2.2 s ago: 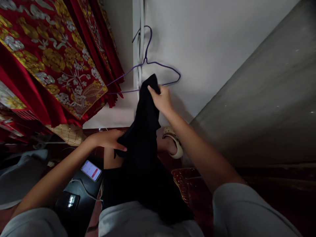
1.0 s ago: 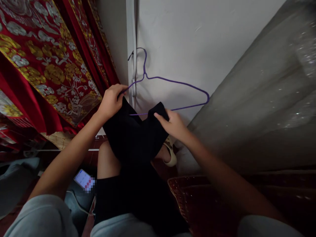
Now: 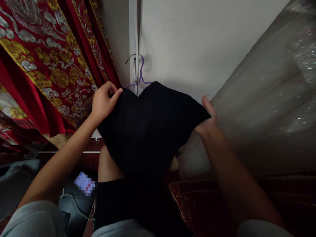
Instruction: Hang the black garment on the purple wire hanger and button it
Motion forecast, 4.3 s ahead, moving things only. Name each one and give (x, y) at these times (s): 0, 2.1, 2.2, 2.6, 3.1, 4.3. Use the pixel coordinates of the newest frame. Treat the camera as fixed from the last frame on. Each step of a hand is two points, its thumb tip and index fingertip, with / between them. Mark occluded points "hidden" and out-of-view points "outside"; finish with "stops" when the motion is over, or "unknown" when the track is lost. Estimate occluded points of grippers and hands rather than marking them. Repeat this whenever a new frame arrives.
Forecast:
purple wire hanger: (139, 82) (140, 82) (139, 83) (134, 88) stops
left hand: (121, 90)/(118, 91) (139, 136)/(137, 133) (140, 143)/(137, 144) (139, 156)/(129, 141) (136, 156)/(130, 145) (139, 117)/(139, 107)
right hand: (198, 91)/(180, 104) (193, 100)/(183, 101) unknown

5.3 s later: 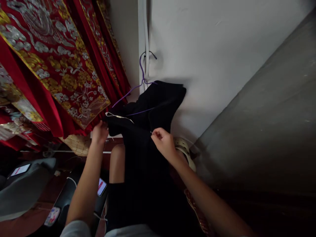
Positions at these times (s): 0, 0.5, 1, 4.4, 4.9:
black garment: (143, 128) (150, 159) (156, 142) (141, 137) (143, 137)
purple wire hanger: (145, 88) (145, 88) (145, 88) (149, 83) (158, 88)
left hand: (103, 115)/(105, 123) (143, 129)/(144, 128) (134, 144)/(134, 137) (116, 138)/(113, 138) (123, 155)/(117, 151)
right hand: (153, 135)/(153, 136) (141, 144)/(140, 140) (167, 108)/(161, 104) (170, 116)/(186, 87) (151, 150)/(152, 156)

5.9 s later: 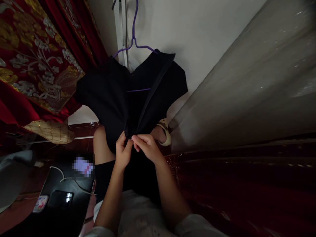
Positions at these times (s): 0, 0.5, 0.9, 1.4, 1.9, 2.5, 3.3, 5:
black garment: (131, 109) (127, 112) (136, 117) (141, 117) (132, 119) (134, 140) (131, 131) (138, 110)
purple wire hanger: (134, 46) (134, 46) (134, 46) (134, 46) (134, 46) (134, 46) (134, 46) (125, 44)
left hand: (133, 136)/(135, 140) (130, 133)/(131, 136) (126, 103)/(129, 97) (137, 67)/(134, 67) unknown
right hand: (132, 135)/(136, 148) (130, 102)/(131, 112) (137, 68)/(128, 85) (135, 83)/(134, 96) (142, 130)/(141, 140) (136, 122)/(132, 117) (137, 86)/(136, 90) unknown

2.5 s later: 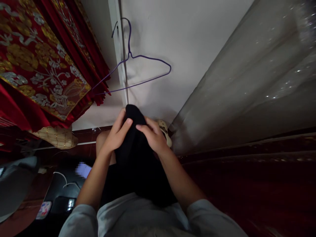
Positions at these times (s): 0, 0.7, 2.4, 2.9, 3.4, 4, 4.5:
black garment: (133, 142) (132, 134) (136, 114) (138, 110) (142, 113) (109, 135) (127, 121)
purple wire hanger: (130, 64) (130, 64) (123, 61) (129, 58) (110, 45) (82, 105) (99, 61)
left hand: (133, 120)/(139, 116) (111, 133)/(109, 130) (93, 66)/(95, 73) (105, 75)/(105, 79) (105, 55)/(107, 51) (90, 114)/(98, 103) (89, 93)/(79, 72)
right hand: (135, 125)/(131, 121) (135, 93)/(134, 97) unknown

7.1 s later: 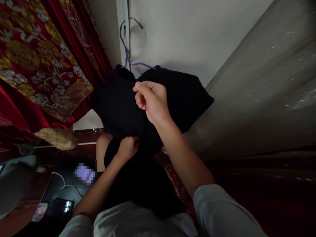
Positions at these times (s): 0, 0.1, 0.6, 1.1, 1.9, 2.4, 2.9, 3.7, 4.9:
black garment: (138, 118) (141, 119) (134, 123) (127, 122) (150, 124) (137, 152) (143, 131) (140, 126) (155, 116)
purple wire hanger: (128, 63) (128, 63) (128, 63) (128, 63) (128, 63) (128, 63) (128, 63) (135, 67) (125, 62)
left hand: (137, 143)/(139, 144) (138, 129)/(138, 126) (132, 93)/(133, 92) (80, 86)/(88, 90) (126, 133)/(130, 136) (131, 113)/(131, 116) (125, 142)/(116, 147) (98, 107)/(95, 113) (108, 79)/(109, 81)
right hand: (134, 75)/(135, 89) (133, 80)/(135, 94) (132, 92)/(138, 102) (133, 107)/(138, 114) (162, 111)/(162, 116) (131, 130)/(130, 121) (144, 86)/(137, 87) (154, 99)/(158, 100) unknown

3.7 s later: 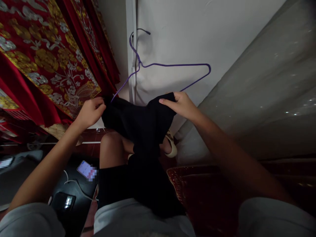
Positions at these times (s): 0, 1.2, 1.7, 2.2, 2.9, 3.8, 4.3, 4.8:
black garment: (143, 125) (158, 117) (153, 105) (133, 132) (132, 121) (128, 120) (146, 115) (143, 114)
purple wire hanger: (141, 71) (132, 66) (127, 57) (114, 90) (155, 68) (141, 65) stops
left hand: (105, 106)/(102, 111) (115, 81)/(116, 82) (110, 78)/(112, 73) (119, 90)/(114, 93) (98, 107)/(112, 113) (111, 135)/(105, 133) (142, 143)/(142, 134) (147, 138)/(153, 136)

